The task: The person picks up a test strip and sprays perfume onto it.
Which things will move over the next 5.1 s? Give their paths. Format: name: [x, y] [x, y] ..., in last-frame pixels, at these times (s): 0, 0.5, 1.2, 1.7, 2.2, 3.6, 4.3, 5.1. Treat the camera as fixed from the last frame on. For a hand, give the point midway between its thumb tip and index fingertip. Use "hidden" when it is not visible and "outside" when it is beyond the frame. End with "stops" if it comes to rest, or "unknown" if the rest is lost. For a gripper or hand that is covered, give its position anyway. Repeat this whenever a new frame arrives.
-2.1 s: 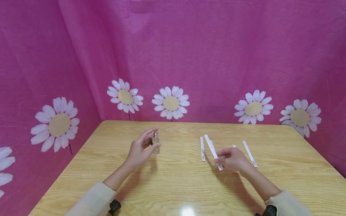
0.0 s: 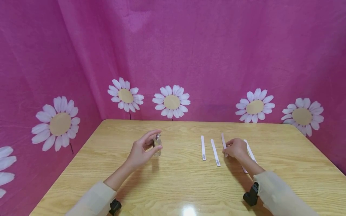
white paper test strip: [216, 152] [216, 152] [213, 155] [210, 155] [211, 155] [206, 156] [205, 157] [202, 157]
right hand: [224, 147] [225, 147] [216, 156] [217, 156] [217, 156] [219, 155] [222, 156] [219, 157]

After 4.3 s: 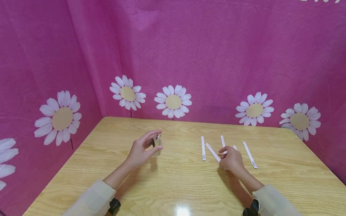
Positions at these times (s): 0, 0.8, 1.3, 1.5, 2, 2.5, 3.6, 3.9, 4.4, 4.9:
white paper test strip: [215, 154] [214, 154] [209, 154] [208, 154] [203, 152] [198, 151] [189, 150] [189, 151] [190, 151] [196, 153]
left hand: [165, 138] [164, 137] [166, 136] [166, 137] [168, 137] [169, 137] [168, 136] [168, 138] [168, 137] [172, 139]
right hand: [222, 157] [219, 157] [212, 158] [210, 159] [205, 156] [200, 155] [191, 155] [191, 155] [192, 155] [197, 157]

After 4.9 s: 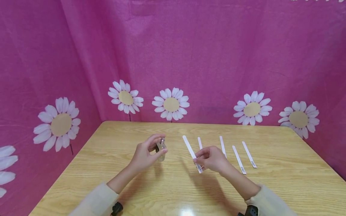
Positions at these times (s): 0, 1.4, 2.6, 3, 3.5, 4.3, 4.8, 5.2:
white paper test strip: [192, 154] [211, 153] [211, 153] [211, 145] stops
right hand: [195, 158] [214, 155] [217, 154] [211, 154] [204, 153] stops

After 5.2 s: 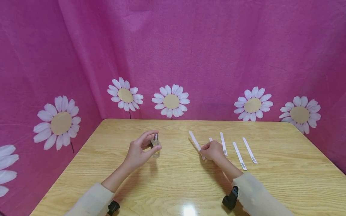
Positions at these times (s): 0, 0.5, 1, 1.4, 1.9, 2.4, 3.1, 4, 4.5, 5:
white paper test strip: [197, 145] [194, 146] [192, 145] [191, 146] [188, 147] [182, 149] stops
right hand: [202, 150] [200, 152] [195, 153] [194, 153] [192, 153] [188, 155] stops

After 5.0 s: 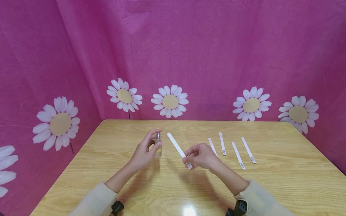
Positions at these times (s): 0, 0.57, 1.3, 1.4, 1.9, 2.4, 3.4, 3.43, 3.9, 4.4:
small glass perfume bottle: [158, 145] [157, 143] [157, 145] [158, 145] [157, 147] [157, 143] [156, 147] [157, 147] [156, 149] [157, 152]
white paper test strip: [180, 151] [181, 151] [180, 151] [180, 151] [179, 151] [181, 151] [199, 148] stops
left hand: [165, 135] [164, 136] [165, 139] [166, 139] [166, 140] [165, 137] [165, 141] [165, 141] [165, 143] [164, 146]
right hand: [185, 157] [185, 156] [185, 157] [185, 157] [184, 158] [186, 158] [201, 152] stops

